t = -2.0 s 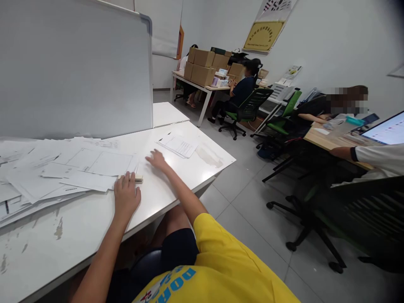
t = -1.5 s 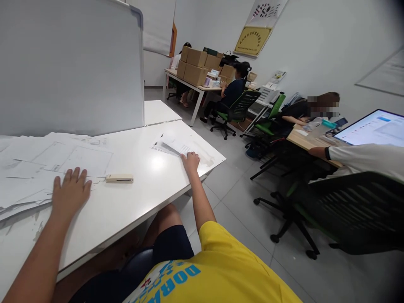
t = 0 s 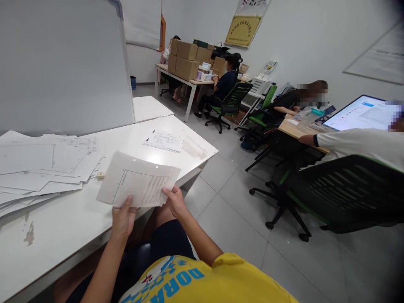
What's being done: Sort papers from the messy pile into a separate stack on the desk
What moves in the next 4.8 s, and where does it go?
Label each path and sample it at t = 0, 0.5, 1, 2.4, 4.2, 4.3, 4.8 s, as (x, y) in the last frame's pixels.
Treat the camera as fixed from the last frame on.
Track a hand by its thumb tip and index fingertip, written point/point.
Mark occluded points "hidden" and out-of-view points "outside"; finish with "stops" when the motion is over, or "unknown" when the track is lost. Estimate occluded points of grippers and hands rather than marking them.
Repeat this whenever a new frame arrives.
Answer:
white printed sheets with a table: (139, 182) (125, 193) (125, 187) (124, 189) (131, 194) (133, 196) (139, 199)
left hand: (131, 195)/(125, 188) (96, 202)/(105, 193) (107, 197)/(102, 194) (105, 200)/(101, 199) (111, 196)/(99, 184) (112, 196)/(101, 184) (118, 197)/(120, 188)
right hand: (163, 188)/(161, 184) (151, 181)/(153, 176) (154, 181)/(154, 179) (156, 182)/(155, 182) (158, 191)/(156, 186) (159, 192)/(157, 186) (162, 196)/(160, 188)

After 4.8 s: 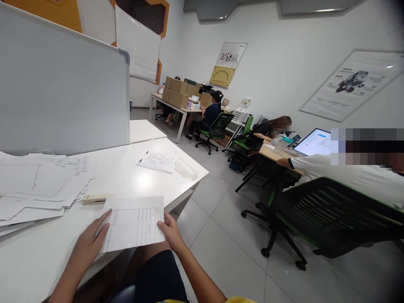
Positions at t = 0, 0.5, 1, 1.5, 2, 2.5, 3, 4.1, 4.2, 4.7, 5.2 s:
white printed sheets with a table: (133, 223) (134, 222) (133, 211) (131, 209) (133, 210) (136, 210) (137, 210) (132, 212) (133, 210) (143, 170) (3, 169)
cream stapler: (95, 199) (95, 199) (95, 199) (101, 194) (102, 197) (102, 198) (102, 201) (98, 201) (99, 201) (100, 206) (97, 208)
left hand: (108, 222)/(111, 211) (108, 222)/(109, 210) (107, 202)/(102, 190) (107, 201)/(102, 195) (108, 203)/(102, 196) (106, 203)/(103, 196) (106, 204)/(107, 198) (106, 211)/(115, 204) (105, 211)/(115, 203) (107, 207)/(108, 196) (111, 214)/(114, 200)
right hand: (157, 220)/(154, 211) (158, 219)/(156, 210) (157, 213)/(155, 206) (154, 212)/(154, 205) (156, 214)/(155, 205) (159, 213)/(158, 205) (159, 214)/(158, 207) (153, 213)/(152, 206) (152, 213)/(152, 206) (161, 182)/(165, 174) (64, 167)/(82, 163)

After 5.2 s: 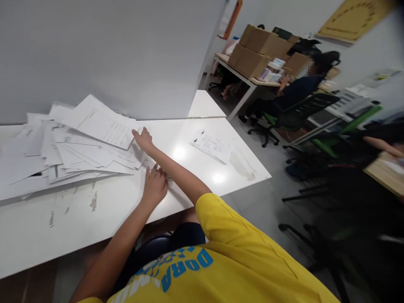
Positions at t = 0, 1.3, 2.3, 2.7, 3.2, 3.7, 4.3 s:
white printed sheets with a table: (101, 122) (129, 136) stops
printed form with black edge marks: hidden (222, 150) (229, 142) (218, 187) (214, 181) (206, 191) (202, 191)
cream stapler: (159, 174) (164, 170) (164, 172) (160, 172) (160, 172) (160, 172) (167, 176)
left hand: (166, 180)/(169, 169) (166, 174)/(169, 166) (169, 178)/(173, 169) (202, 181)/(200, 175) (192, 185)/(190, 177) (175, 183)/(174, 176) (166, 187)/(173, 174)
right hand: (136, 128)/(146, 126) (214, 149)/(223, 146) (230, 151)/(232, 142) (200, 201)/(201, 184) (229, 184)/(230, 173) (221, 190)/(217, 183) (223, 202)/(219, 193)

